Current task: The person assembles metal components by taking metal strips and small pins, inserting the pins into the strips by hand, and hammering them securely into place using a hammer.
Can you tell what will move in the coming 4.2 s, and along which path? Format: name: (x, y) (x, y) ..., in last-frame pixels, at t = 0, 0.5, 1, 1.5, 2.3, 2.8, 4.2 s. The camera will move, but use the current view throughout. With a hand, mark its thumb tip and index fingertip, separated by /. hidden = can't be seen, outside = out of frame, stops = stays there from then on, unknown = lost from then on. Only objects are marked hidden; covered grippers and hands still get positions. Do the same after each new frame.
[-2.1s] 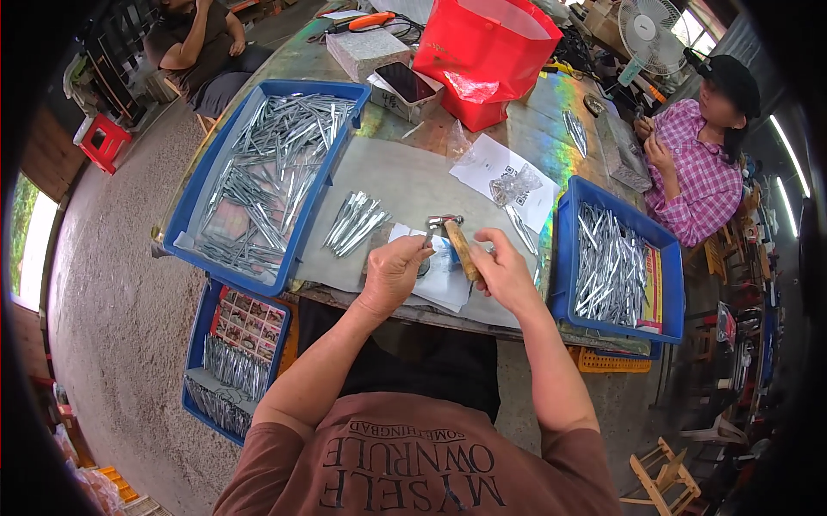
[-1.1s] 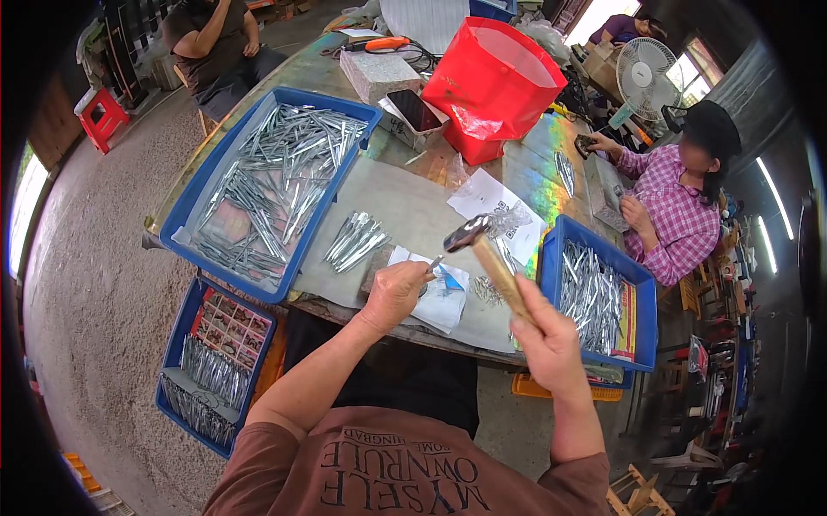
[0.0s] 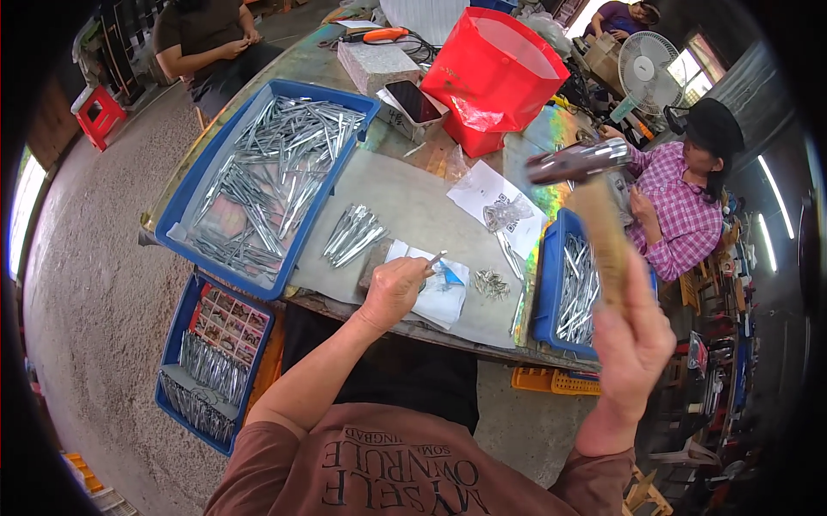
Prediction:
ball-peen hammer with wooden handle: (601, 230) (514, 254) (462, 266) stops
thin silver metal strip: (432, 262) (430, 262) (389, 241) (371, 238) hidden hidden hidden
left hand: (427, 270)/(424, 269) (426, 271)/(424, 268) (402, 240)/(408, 246) (388, 239)/(393, 244) (349, 239)/(342, 238) (346, 243)/(342, 241) (305, 251)/(300, 251)
right hand: (597, 309)/(616, 251) (528, 307)/(539, 263) (471, 286)/(463, 263) (473, 272)/(469, 259) (504, 309)/(488, 301) (496, 310)/(480, 305) (502, 316)/(486, 318)

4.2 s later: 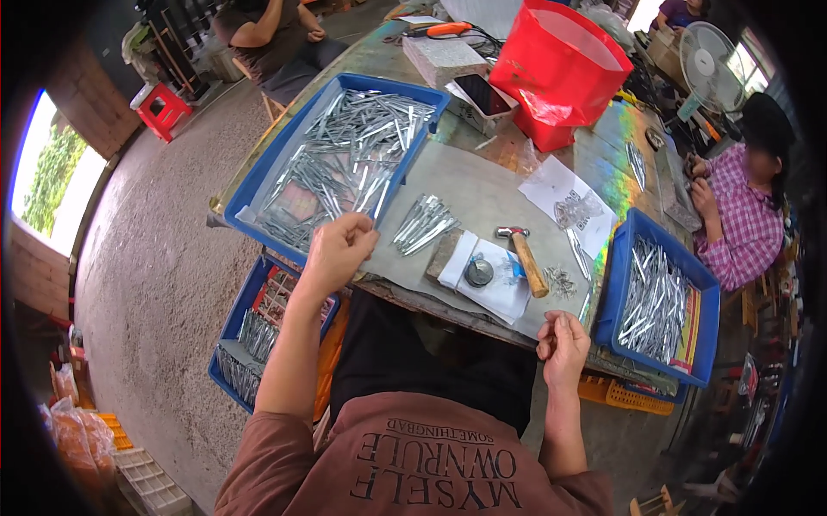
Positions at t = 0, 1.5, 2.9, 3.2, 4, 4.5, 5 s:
thin silver metal strip: hidden (452, 302) (463, 302) (464, 304) (491, 305) (485, 314) (463, 300)
left hand: (372, 236)/(367, 236) (473, 317)/(478, 317) (475, 322)/(477, 326) (476, 325)/(478, 327) (497, 331)/(495, 340) (490, 329)/(489, 336) (471, 304)/(478, 305)
right hand: (564, 314)/(548, 315) (532, 323)/(526, 324) (549, 298)/(549, 293) (547, 306)/(544, 301) (508, 332)/(508, 335) (502, 333)/(502, 338) (495, 327)/(487, 336)

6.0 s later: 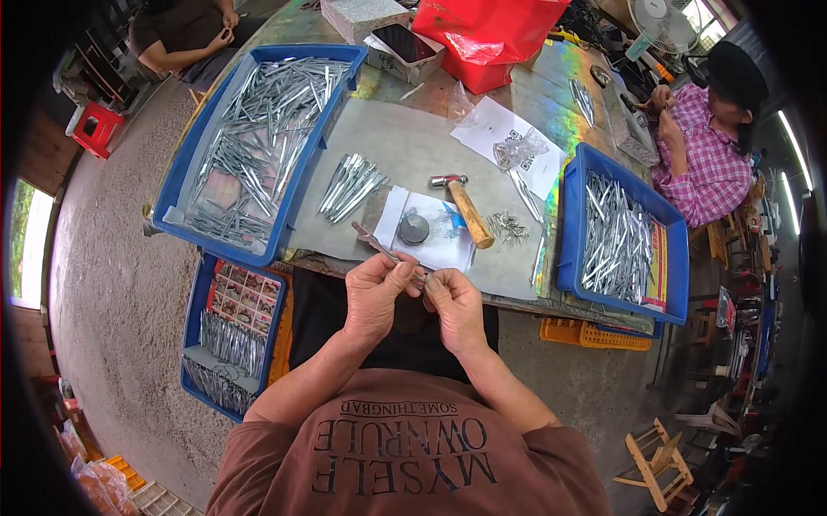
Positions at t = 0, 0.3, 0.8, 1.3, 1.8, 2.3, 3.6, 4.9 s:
ball-peen hammer with wooden handle: (467, 209) (467, 209) (467, 209) (467, 209) (486, 179) (500, 208) (614, 162) (465, 212)
thin silver metal strip: (388, 254) (387, 220) (399, 196) (414, 204) (427, 209) (433, 208) (435, 210) hidden
left hand: (408, 263)/(412, 261) (404, 225)/(407, 229) (416, 209)/(418, 208) (421, 213)/(418, 216) (428, 220)/(426, 215) (430, 221)/(429, 214) (432, 220)/(427, 219) (347, 206)/(344, 203)
right hand: (432, 277)/(430, 284) (452, 277)/(438, 289) (464, 289)/(452, 303) (505, 222)/(503, 227) (489, 214)/(500, 187) (522, 263)/(528, 218) (595, 252)/(615, 183) (500, 209)/(478, 205)

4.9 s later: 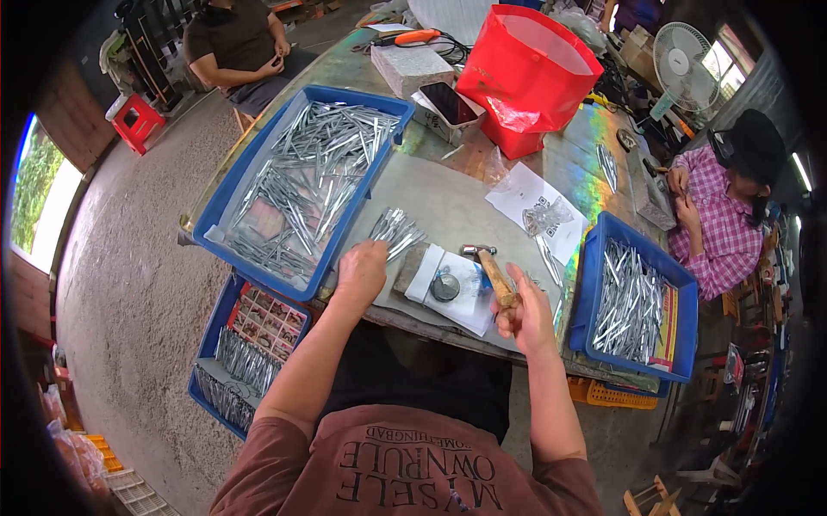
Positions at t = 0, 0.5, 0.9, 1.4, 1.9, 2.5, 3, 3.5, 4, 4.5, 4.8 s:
thin silver metal strip: hidden hidden hidden hidden hidden (428, 364) (438, 351) (421, 326) (418, 322) (434, 308) (434, 313)
left hand: (384, 254)/(381, 251) (378, 252)/(381, 249) (329, 221)/(327, 215) (317, 234)/(309, 231) (302, 248)/(293, 251) (401, 374)/(398, 369) (452, 359)/(458, 347) (437, 332)/(438, 334) (434, 329)/(436, 332) (446, 320)/(451, 323) (443, 318)/(449, 318)
right hand: (525, 273)/(505, 266) (532, 298)/(513, 288) (534, 309)/(515, 304) (528, 316)/(507, 313) (508, 331)/(493, 339) (461, 350)/(460, 343) (480, 344)/(470, 357) (509, 286)/(509, 285) (515, 297)/(515, 298) (481, 343)/(479, 340) (462, 348)/(467, 341)

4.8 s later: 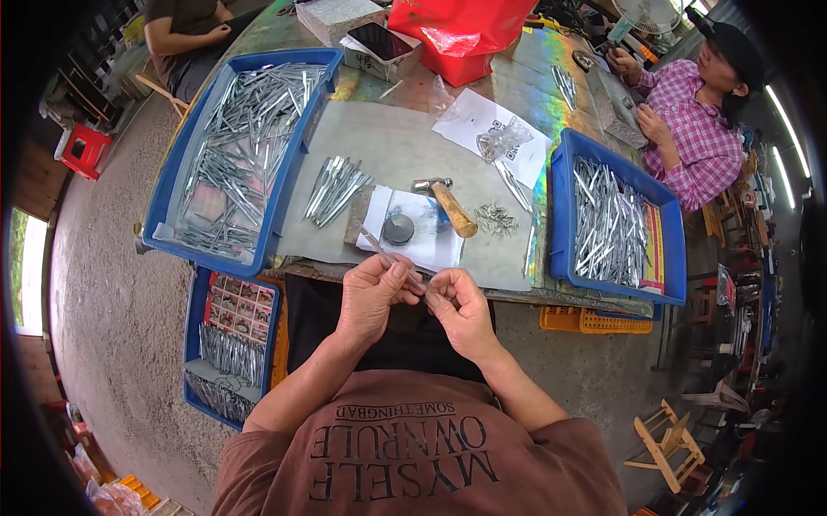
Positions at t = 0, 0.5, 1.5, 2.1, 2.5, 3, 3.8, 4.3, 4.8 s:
ball-peen hammer with wooden handle: (450, 205) (450, 205) (450, 205) (450, 205) (451, 210) (484, 189) (466, 204) (474, 198) (479, 199)
thin silver metal strip: (392, 261) (391, 265) (377, 199) (388, 201) (410, 214) (418, 209) stops
left hand: (401, 264)/(409, 264) (405, 270)/(412, 274) (393, 205)/(396, 210) (400, 209)/(400, 211) (411, 219)/(409, 216) (416, 219)/(413, 216) stops
right hand: (430, 294)/(434, 285) (430, 288)/(442, 276) (440, 287)/(438, 284) (500, 241)/(494, 236) (449, 198)/(446, 191) (489, 226)/(488, 187) (528, 252)/(519, 199) (530, 255)/(522, 200) (523, 254)/(519, 197)

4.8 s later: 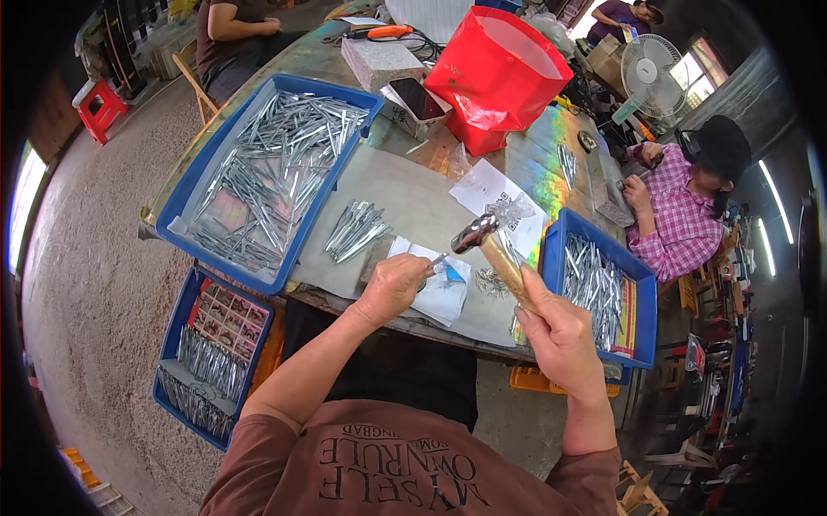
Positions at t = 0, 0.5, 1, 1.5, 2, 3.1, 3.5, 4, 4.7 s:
ball-peen hammer with wooden handle: (501, 264) (466, 267) (460, 266) stops
thin silver metal strip: (433, 263) (393, 229) (371, 231) hidden hidden hidden hidden hidden hidden
thin silver metal strip: hidden hidden hidden hidden hidden hidden hidden (349, 258) (394, 308)
left hand: (430, 270)/(426, 269) (412, 244)/(414, 253) (387, 234)/(392, 240) (348, 237)/(343, 235) (338, 237)/(340, 235) (265, 222)/(262, 219) (268, 219)/(263, 224) (354, 265)/(357, 248) (407, 319)/(409, 322)
right hand: (524, 312)/(528, 266) (476, 282)/(472, 257) (487, 263)/(470, 256) (510, 304)/(493, 300) (507, 309)/(488, 307) (490, 317)/(478, 313) (489, 321)/(479, 315) (446, 333)/(435, 330) (473, 309)/(470, 306)

